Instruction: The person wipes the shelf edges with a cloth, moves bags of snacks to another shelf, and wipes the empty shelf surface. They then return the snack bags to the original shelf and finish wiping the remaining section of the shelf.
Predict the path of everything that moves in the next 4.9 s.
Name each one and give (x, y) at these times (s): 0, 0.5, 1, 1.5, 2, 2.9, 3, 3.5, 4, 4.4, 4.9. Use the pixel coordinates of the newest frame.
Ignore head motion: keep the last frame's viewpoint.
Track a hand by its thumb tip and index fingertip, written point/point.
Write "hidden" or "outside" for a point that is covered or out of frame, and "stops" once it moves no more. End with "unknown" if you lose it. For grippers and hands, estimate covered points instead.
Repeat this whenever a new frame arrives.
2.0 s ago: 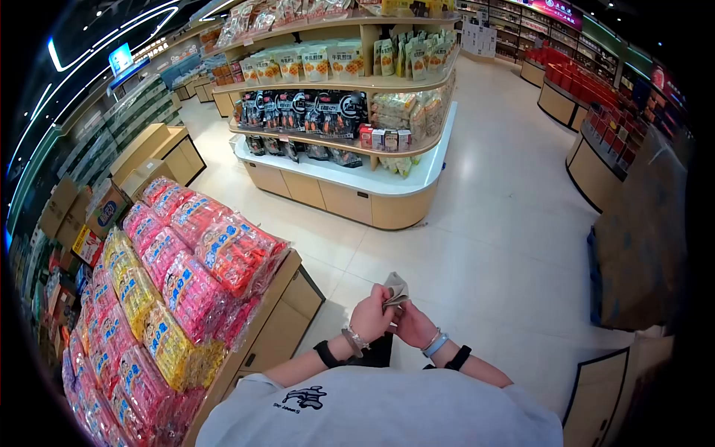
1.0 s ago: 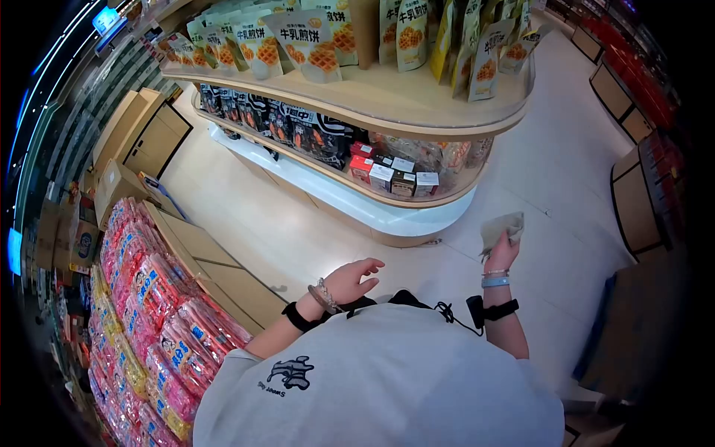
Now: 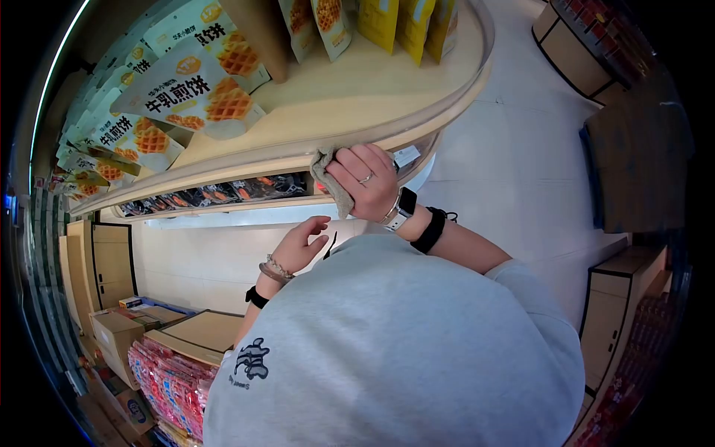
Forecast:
grey cleaning cloth: (330, 179) (417, 150) (484, 92) (489, 85) (494, 63) (496, 20) (495, 20) (487, 15) (482, 8) outside (476, 8)
left hand: (327, 238)/(328, 222) (331, 213)/(337, 190) (349, 167)/(351, 150) (381, 171)/(380, 156) (433, 147)/(426, 141) (565, 185)/(559, 186) (572, 189)/(567, 190) (549, 119)/(544, 121) (517, 64)/(511, 67) (499, 50)/(493, 54) (518, 63)/(513, 68)
right hand: (339, 186)/(333, 164) (417, 150)/(415, 136) (478, 99)/(480, 83) (483, 90)/(485, 75) (493, 66)/(491, 58) (494, 13)/(486, 8) (492, 1)/(481, 0) (485, 20)/(487, 9) (480, 8)/(480, 4) outside (480, 12)/(475, 7)

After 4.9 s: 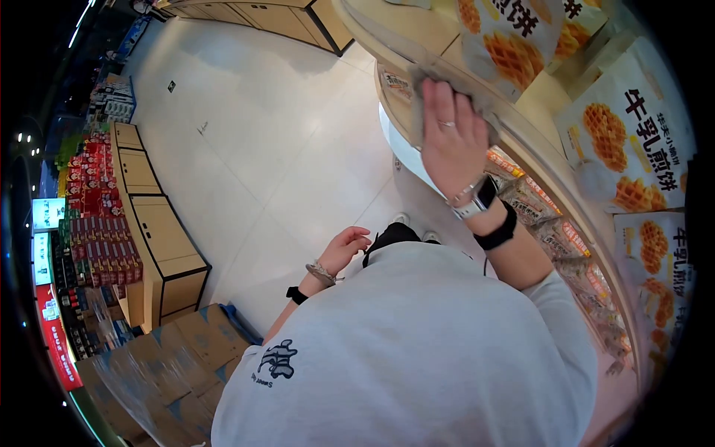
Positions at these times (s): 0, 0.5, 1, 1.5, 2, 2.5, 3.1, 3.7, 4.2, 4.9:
grey cleaning cloth: (438, 98) (507, 149) (605, 272) (584, 237) (517, 153) (619, 301) (636, 359) (613, 285) (633, 333) (638, 382)
left hand: (365, 241)/(369, 235) (385, 200)/(392, 195) (444, 224)/(449, 219) (430, 225)/(437, 221) (438, 221)/(445, 221) (498, 261)/(501, 255) (595, 273)/(595, 258) (584, 263)/(583, 246) (607, 316)/(609, 306) (632, 323)/(629, 311)
right hand: (437, 122)/(436, 87) (506, 173)/(509, 136) (591, 272)/(608, 264) (564, 234)/(583, 224) (502, 168)/(506, 142) (611, 297)/(623, 294) (634, 350)/(639, 356) (599, 292)/(615, 283) (626, 334)/(633, 333) (639, 372)/(640, 379)

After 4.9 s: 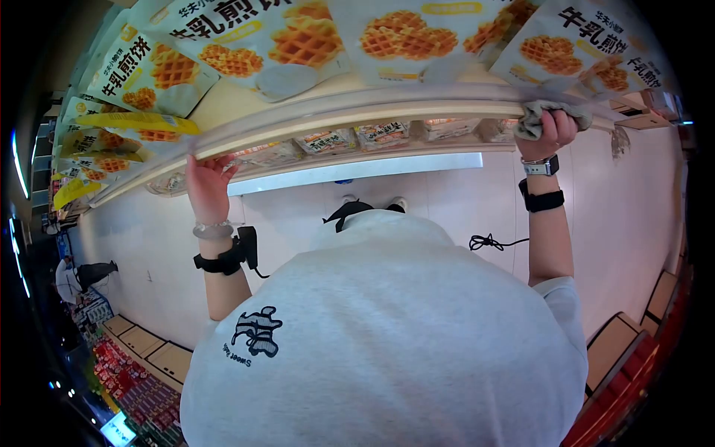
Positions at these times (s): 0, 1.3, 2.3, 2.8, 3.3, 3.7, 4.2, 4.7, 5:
grey cleaning cloth: (547, 116) (311, 130) (600, 124) (605, 130) (598, 169) (608, 175) (606, 127) (501, 116) (363, 123)
right hand: (522, 106)/(539, 110) (305, 157)/(282, 136) (582, 123)/(596, 120) (599, 129)/(612, 125) (611, 176)/(606, 160) (629, 181)/(625, 163) (584, 135)/(608, 122) (472, 143)/(489, 108) (349, 156)/(342, 119)

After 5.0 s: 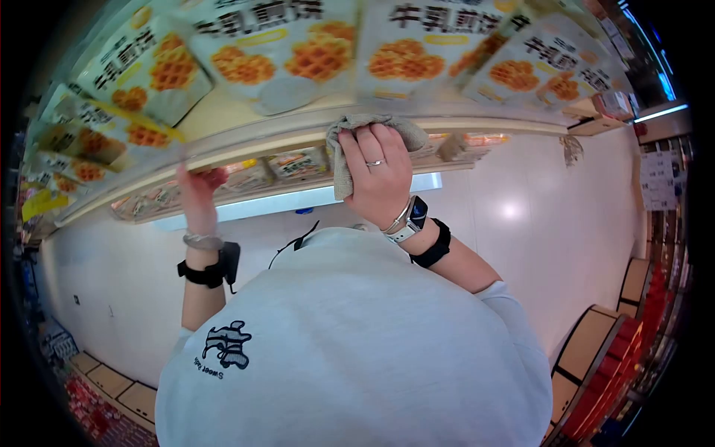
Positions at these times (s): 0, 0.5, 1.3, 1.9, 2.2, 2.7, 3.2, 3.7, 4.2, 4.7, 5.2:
grey cleaning cloth: (363, 136) (168, 179) (93, 227) (171, 256) (297, 284) (521, 306) (561, 248) (587, 139) (556, 39) (547, 31) (543, 33)
pair of waffle snack bags: hidden hidden hidden hidden hidden hidden outside outside outside outside (533, 3)
left hand: (179, 169)/(205, 155) (184, 242)/(191, 240) (161, 277)/(166, 271) (138, 244)/(156, 235) (256, 265)/(273, 247) (505, 274)/(511, 264) (533, 222)/(537, 216) (609, 173)/(608, 164) (614, 144)/(581, 111) (617, 127)/(596, 111) (593, 97)/(574, 83)
right hand: (347, 168)/(345, 131) (172, 204)/(155, 179) (100, 233)/(91, 225) (186, 231)/(169, 229) (315, 279)/(303, 256) (535, 307)/(531, 295) (579, 246)/(570, 241) (593, 122)/(593, 102) (554, 18)/outside (542, 7)/outside (540, 8)/(530, 1)

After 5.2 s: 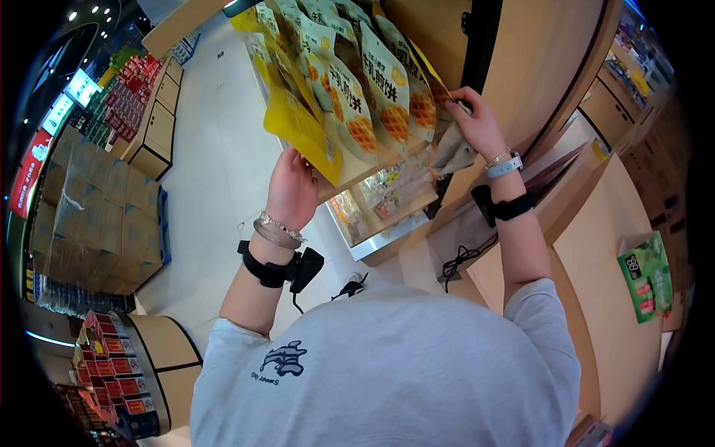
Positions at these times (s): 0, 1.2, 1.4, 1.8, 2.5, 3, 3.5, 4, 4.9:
grey cleaning cloth: (452, 150) (475, 196) (471, 196) (469, 209) (470, 214) (458, 226) (457, 238) (456, 248) (440, 126)
pair of waffle snack bags: (419, 84) (435, 130) (435, 130) (435, 130) (435, 130) (435, 130) (435, 130) (435, 130) (426, 56)
left hand: (294, 145)/(318, 139) (286, 149)/(294, 134) (331, 184)/(310, 152) (474, 280)/(504, 249) (474, 310)/(480, 297) (496, 318)/(512, 294) (481, 301)/(508, 274) (418, 250)/(432, 237) (276, 173)/(281, 172)
right hand: (448, 104)/(451, 97) (453, 242)/(454, 234) (448, 243)/(446, 235) (452, 275)/(449, 270) (428, 263)/(427, 260) (465, 301)/(461, 295) (449, 292)/(445, 282) (458, 215)/(456, 193) (452, 82)/(461, 86)

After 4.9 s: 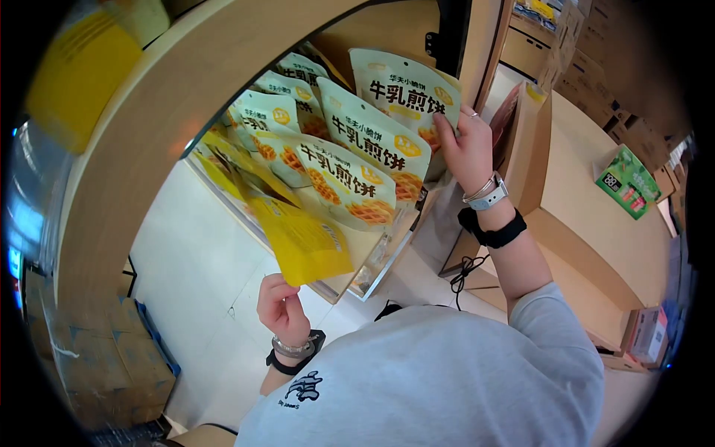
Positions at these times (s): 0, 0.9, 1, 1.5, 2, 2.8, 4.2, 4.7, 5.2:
grey cleaning cloth: (438, 170) (572, 223) (569, 223) (565, 215) (556, 224) (537, 244) (577, 276) (588, 297) (593, 257)
pair of waffle snack bags: (404, 98) (582, 193) (580, 193) (588, 191) stops
pair of waffle snack bags: (357, 162) (357, 162) (357, 162) (357, 162) (357, 162) (521, 193) (573, 181) stops
single waffle snack bag: (302, 240) (297, 237) (297, 237) (297, 237) (297, 237) (297, 237) (551, 220) (616, 259) (622, 233)
left hand: (288, 289)/(295, 289) (308, 303)/(305, 289) (318, 308)/(315, 294) (331, 307)/(328, 298) (333, 310)/(323, 301) (317, 288)/(311, 294) (561, 257)/(563, 251) (579, 284)/(585, 276) (517, 284)/(517, 275)
right hand: (436, 118)/(443, 118) (593, 202)/(591, 208) (588, 205)/(588, 208) (578, 196)/(593, 193) (411, 245)/(407, 203) (543, 202)/(546, 215) (570, 267)/(569, 233) (608, 267)/(603, 269) (615, 234)/(616, 234)

